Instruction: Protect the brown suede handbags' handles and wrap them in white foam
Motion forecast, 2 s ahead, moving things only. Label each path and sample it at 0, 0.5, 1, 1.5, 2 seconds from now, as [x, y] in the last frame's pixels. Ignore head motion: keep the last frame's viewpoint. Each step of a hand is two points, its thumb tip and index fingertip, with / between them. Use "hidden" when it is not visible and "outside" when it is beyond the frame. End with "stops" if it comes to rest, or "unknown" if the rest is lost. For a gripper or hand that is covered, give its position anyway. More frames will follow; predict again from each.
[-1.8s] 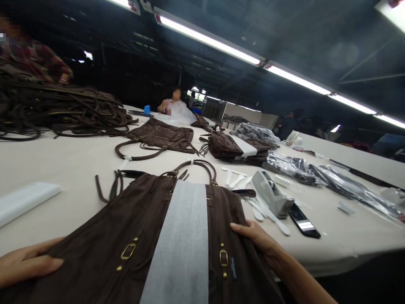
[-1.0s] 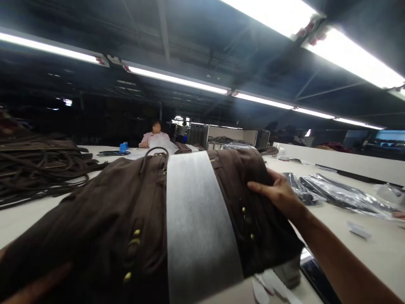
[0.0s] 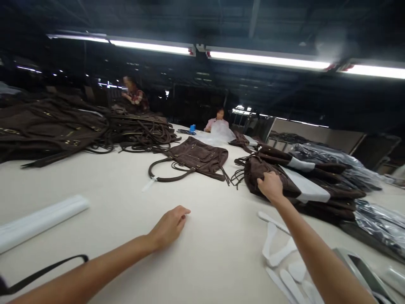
brown suede handbag: [199, 157] [196, 157] [185, 168] [185, 181] [186, 199]
left hand: [185, 218]/[192, 215] [177, 227]/[187, 226] outside/[161, 294] [47, 291]/[76, 265] [122, 265]/[137, 247]
right hand: [262, 180]/[261, 176] [172, 185]/[168, 177] [180, 210]/[183, 218] unknown

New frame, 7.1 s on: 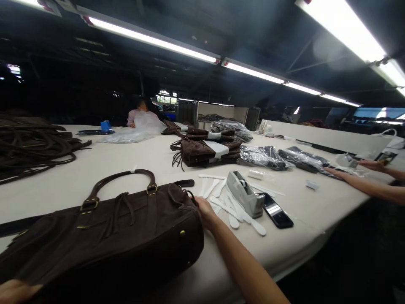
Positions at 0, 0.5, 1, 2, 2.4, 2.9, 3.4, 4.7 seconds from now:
brown suede handbag: [111, 241] [119, 221] [106, 264] [115, 256] [117, 257] [126, 252] [123, 250] [132, 246]
right hand: [196, 192]/[193, 197] [198, 195]/[196, 183] [162, 254]/[173, 243] [193, 256]/[179, 251] [203, 255]/[178, 252] [195, 270]/[179, 254] [201, 255]/[175, 252] [193, 283]/[175, 263]

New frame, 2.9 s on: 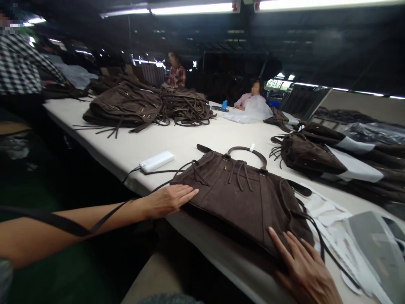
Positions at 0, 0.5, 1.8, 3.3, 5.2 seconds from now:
brown suede handbag: [237, 198] [240, 196] [242, 198] [235, 190] [234, 192]
left hand: [179, 206]/[198, 194] [190, 188]/[207, 186] unknown
right hand: [278, 259]/[273, 234] [299, 259]/[276, 231] [276, 266]/[269, 238] [303, 285]/[281, 252] [289, 211]/[282, 209]

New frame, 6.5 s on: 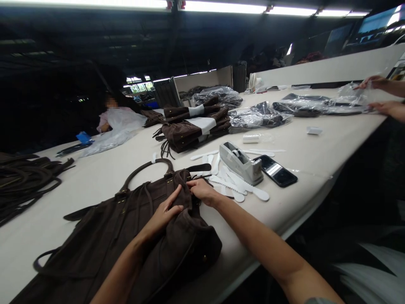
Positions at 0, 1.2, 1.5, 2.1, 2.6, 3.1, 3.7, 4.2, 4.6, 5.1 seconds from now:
brown suede handbag: [130, 241] [123, 257] [124, 255] [124, 251] [115, 263] [119, 257] [129, 257] [132, 250] [129, 253] [118, 253]
left hand: [183, 204]/[180, 185] [182, 196]/[178, 207] [190, 197]/[181, 208] [194, 207]/[192, 187] [187, 210]/[196, 202] [184, 217]/[195, 201] [197, 224]/[202, 213] [200, 225]/[203, 219] [196, 223]/[196, 222] [206, 223]/[215, 204]
right hand: [191, 194]/[179, 193] [194, 202]/[194, 196] [190, 196]/[195, 188] [194, 184]/[193, 182] [198, 210]/[190, 193] [200, 218]/[198, 202] [209, 265]/[211, 253] [203, 284]/[203, 241] [201, 289]/[193, 248] [210, 280]/[199, 244]

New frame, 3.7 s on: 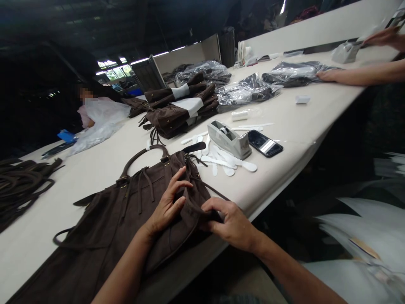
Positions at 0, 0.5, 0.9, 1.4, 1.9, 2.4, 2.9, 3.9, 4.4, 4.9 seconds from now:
brown suede handbag: [123, 230] [126, 225] [123, 227] [114, 229] [112, 237] [121, 233] [128, 230] [130, 227] [129, 228] [126, 223]
left hand: [186, 197]/[192, 188] [190, 198]/[194, 193] [185, 197]/[186, 196] [197, 196]/[204, 180] [204, 202]/[205, 180] [206, 196]/[197, 171] [204, 197]/[199, 173] [200, 190]/[194, 169] [200, 191]/[198, 173] [200, 209]/[211, 197]
right hand: [199, 228]/[200, 218] [195, 241]/[195, 211] [194, 245]/[185, 217] [200, 237]/[190, 213] [203, 213]/[204, 221] [211, 200]/[210, 194] [180, 169]/[182, 165] [186, 164]/[188, 158] [184, 158]/[189, 158] [185, 158]/[189, 155]

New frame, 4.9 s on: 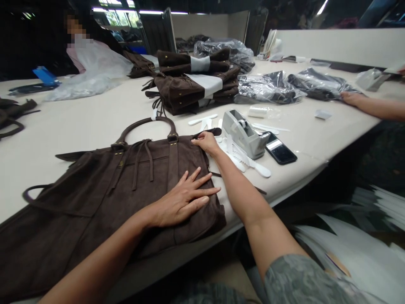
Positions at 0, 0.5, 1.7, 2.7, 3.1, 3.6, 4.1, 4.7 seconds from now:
brown suede handbag: [117, 198] [117, 201] [105, 200] [106, 200] [110, 202] [94, 211] [113, 206] [127, 202]
left hand: [208, 203]/[219, 192] [218, 222]/[227, 205] [206, 203]/[218, 185] [205, 211]/[217, 191] [203, 213]/[214, 193] unknown
right hand: [191, 142]/[196, 140] [190, 143]/[195, 141] [179, 131]/[184, 134] [172, 149]/[175, 135] [173, 154]/[178, 140] outside/[29, 169] [67, 190]/[69, 174] [65, 187]/[23, 193]

